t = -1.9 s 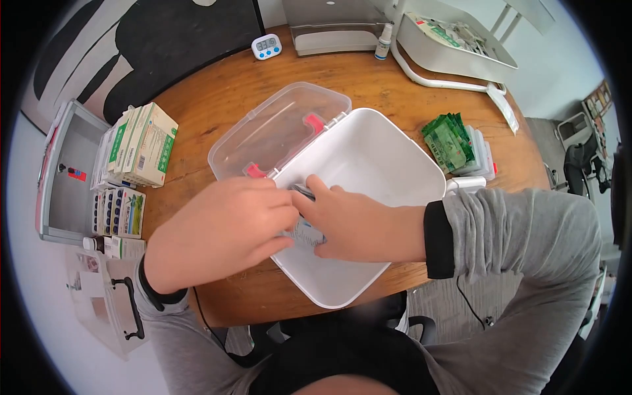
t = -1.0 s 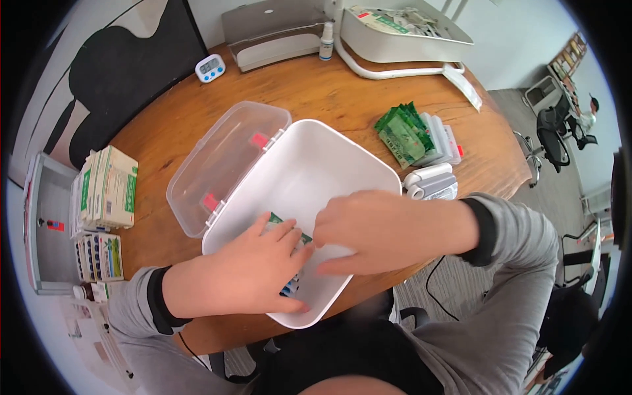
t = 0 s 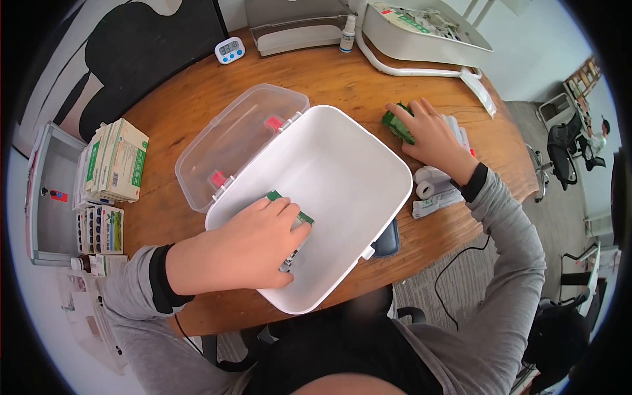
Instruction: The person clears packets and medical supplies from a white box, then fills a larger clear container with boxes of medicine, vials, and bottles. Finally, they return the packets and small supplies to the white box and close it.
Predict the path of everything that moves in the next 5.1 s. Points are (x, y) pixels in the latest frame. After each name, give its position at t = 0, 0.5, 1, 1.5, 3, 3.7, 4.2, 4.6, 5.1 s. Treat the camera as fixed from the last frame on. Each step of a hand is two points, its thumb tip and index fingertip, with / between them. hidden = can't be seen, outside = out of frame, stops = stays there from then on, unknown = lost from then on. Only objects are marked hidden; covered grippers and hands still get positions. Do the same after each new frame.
stack of blue and white sachets: (288, 232) (289, 239) (275, 247) (272, 258) stops
bunch of green sachets: (399, 123) (336, 171) (300, 204) (306, 217) (309, 212) (310, 215) (303, 215) stops
translucent plastic pill case: (451, 130) (451, 130) (451, 130) (451, 130) (329, 162) (331, 171) (344, 185) (337, 192) (333, 190)
translucent pill case with cartoon print: (464, 138) (464, 138) (464, 138) (464, 138) (464, 138) (452, 139) (446, 105) (368, 145) (359, 158)
left hand: (288, 273)/(304, 231) (295, 269)/(298, 233) (286, 270)/(280, 230) (311, 240)/(308, 203) (315, 252)/(320, 216) (312, 250)/(319, 204) (318, 201)/(342, 169) (306, 194)/(332, 179) (301, 191)/(323, 169)
right hand: (408, 140)/(389, 103) (365, 192)/(314, 139) (323, 235)/(292, 180) (320, 240)/(332, 211) (335, 188)/(300, 161) (446, 150)/(457, 119) (459, 103)/(437, 79) (378, 149)/(378, 128) (342, 157)/(346, 138)

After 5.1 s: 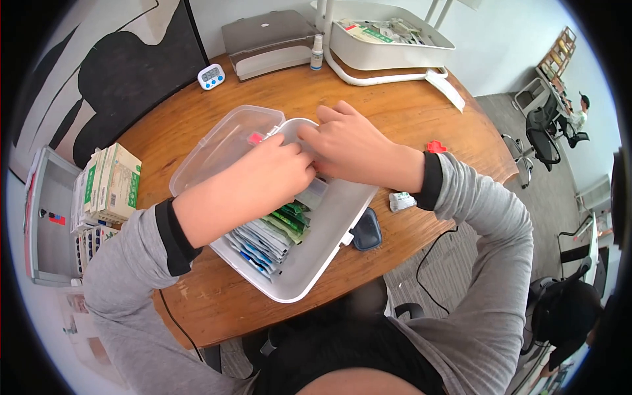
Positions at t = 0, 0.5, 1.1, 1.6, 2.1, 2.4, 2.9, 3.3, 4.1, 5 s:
translucent plastic pill case: (313, 193) (316, 188) (319, 190) (320, 187) (310, 190) (302, 179) stops
translucent pill case with cartoon print: (331, 161) (326, 172) (332, 178) (325, 172) (318, 165) stops
white and grey bandage rolls: (409, 165) (409, 165) (409, 177) (391, 175) (331, 214) (335, 222) (330, 207) (331, 207) (323, 212) (330, 209)
long white and green wrapped packet: (403, 201) (403, 201) (403, 201) (403, 201) (403, 201) (403, 201) (412, 203) (416, 203) (346, 202) (341, 238)
left hand: (284, 195)/(301, 174) (285, 183)/(292, 172) (296, 196)/(319, 170) (295, 191)/(312, 171) (286, 186)/(303, 173) (265, 211)/(282, 189) (293, 264)/(316, 249) (284, 264)/(313, 242) (292, 272)/(299, 257) (299, 266)/(307, 247)
right hand: (317, 161)/(318, 144) (395, 137)/(379, 113) (421, 192)/(407, 167) (398, 175)/(380, 141) (353, 212)/(326, 204) (355, 212)/(329, 209) (374, 210)/(361, 195) (427, 197)/(417, 177) (356, 172)/(341, 163) (336, 261)/(343, 237)

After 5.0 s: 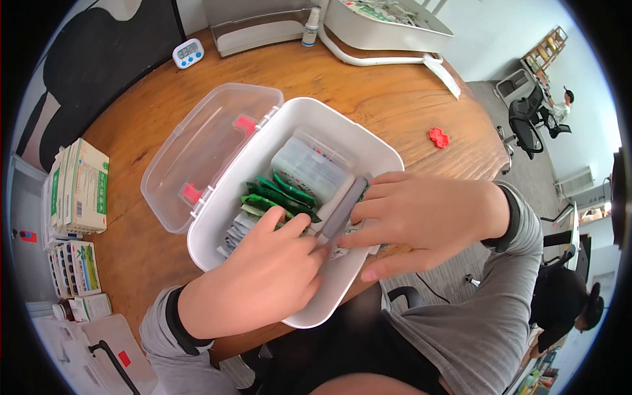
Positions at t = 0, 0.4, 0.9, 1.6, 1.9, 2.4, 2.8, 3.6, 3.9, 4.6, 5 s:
white first-aid box with clear lid and red handle: (298, 207) (298, 207) (298, 207) (298, 207) (292, 204) (294, 214) (292, 215) (302, 180) (328, 117) (397, 78) (401, 71)
stack of blue and white sachets: (242, 232) (242, 232) (242, 232) (242, 232) (242, 232) (242, 232) (242, 232) (262, 247) hidden hidden hidden
long white and green wrapped packet: (348, 237) (340, 232) (346, 218) (346, 218) hidden hidden hidden hidden hidden hidden hidden
small dark blue case: (383, 232) (383, 232) (383, 232) (405, 205) (321, 300) (300, 322) (292, 317) (303, 282) hidden hidden hidden
large clear plastic container: (99, 357) (99, 357) (99, 357) (99, 357) (99, 357) (99, 357) (99, 357) (99, 357) (100, 348) (125, 371) (144, 273)
left hand: (310, 277)/(317, 254) (307, 275)/(311, 259) (310, 278)/(322, 261) (158, 243)/(152, 214) (163, 205)/(168, 189) (163, 218)/(82, 169) (188, 271)/(157, 266) unknown
right hand: (367, 276)/(364, 242) (361, 231)/(377, 223) (425, 119)/(416, 113) (405, 222)/(410, 185) (347, 270)/(317, 273) (318, 317)/(296, 302) (367, 339)/(335, 325) (358, 248)/(303, 267) (372, 169)/(333, 123) (395, 112)/(380, 55) (412, 340)/(406, 366)

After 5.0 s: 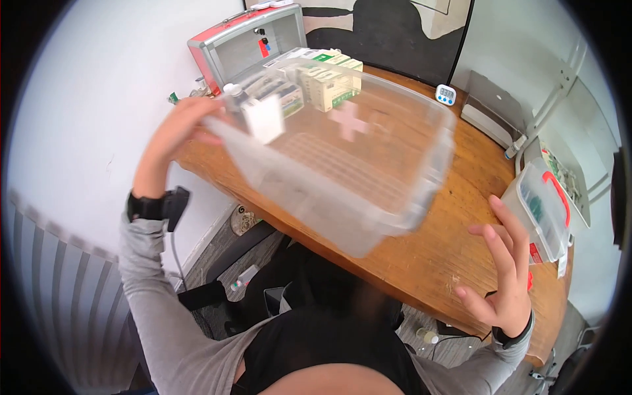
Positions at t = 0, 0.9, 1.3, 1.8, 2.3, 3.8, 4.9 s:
large clear plastic container: (331, 148) (438, 186) (436, 191) (437, 188) (437, 188) (422, 199) (420, 205)
pair of cream and green medicine boxes: (336, 83) (336, 83) (341, 83) (338, 86) (362, 50) (457, 230) (461, 238)
left hand: (219, 101)/(224, 118) (338, 75)/(320, 65) (340, 81)/(325, 67) (340, 85)/(329, 65) (358, 47)/(351, 25) (368, 179)/(391, 179) (371, 183)/(389, 184)
right hand: (453, 284)/(475, 227) (490, 291)/(501, 256) (510, 275)/(523, 245) (510, 269)/(522, 240) (526, 263)/(540, 228) (479, 211)/(463, 200) (445, 274)/(426, 250)

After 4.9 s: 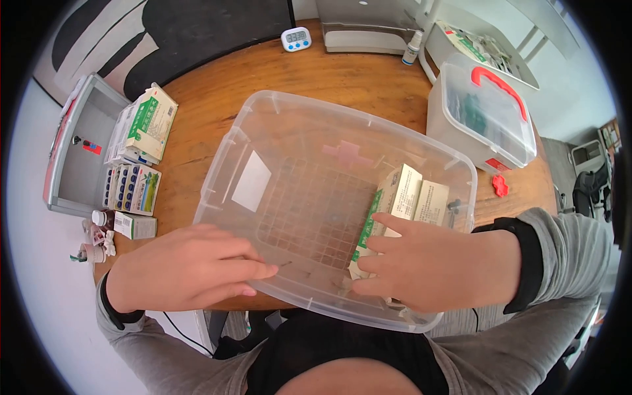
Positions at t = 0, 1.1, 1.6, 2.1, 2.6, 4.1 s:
pair of cream and green medicine boxes: (403, 227) (388, 241) (387, 243) (395, 252) (405, 257) (408, 269)
green-topped and white medicine box pair: (148, 124) (151, 123) (152, 124) (130, 66) (305, 179) (355, 227)
left hand: (250, 296)/(270, 273) (145, 125)/(130, 122) (155, 122)/(137, 109) (119, 68)/(104, 60) (281, 202)/(280, 103) (366, 253)/(316, 216)
right hand: (401, 296)/(366, 287) (405, 256)/(386, 216) (406, 253)/(386, 215) (408, 250)/(400, 221) (411, 251)/(407, 224) (407, 250)/(386, 202)

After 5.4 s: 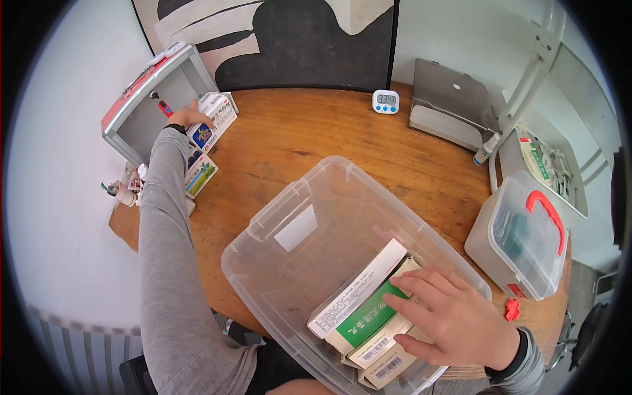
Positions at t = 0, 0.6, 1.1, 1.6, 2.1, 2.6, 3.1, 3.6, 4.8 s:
green-topped and white medicine box pair: (365, 301) (366, 303) (365, 308) (362, 317) (362, 317) (365, 316) (377, 301) stops
pair of white and blue medicine boxes: (212, 119) (217, 108) (302, 161) (321, 256) (331, 243) (325, 271) (313, 272) stops
yellow box of vials: (168, 157) (168, 157) (168, 157) (168, 157) (168, 157) (168, 157) (168, 157) (174, 151) (193, 86)
left hand: (210, 127)/(199, 106) (212, 116)/(210, 80) (255, 199)/(303, 35) (321, 292)/(307, 154) (329, 312)/(319, 203) (312, 339)/(318, 275) (230, 237)/(243, 224) (172, 155)/(171, 151) (171, 70)/(176, 50)
right hand: (399, 337)/(395, 300) (403, 336)/(397, 303) (402, 333)/(400, 305) (387, 279)/(393, 220) (378, 256)/(384, 214) (379, 316)/(365, 276) (388, 342)/(386, 299) (408, 337)/(404, 309) (488, 297)/(460, 286)

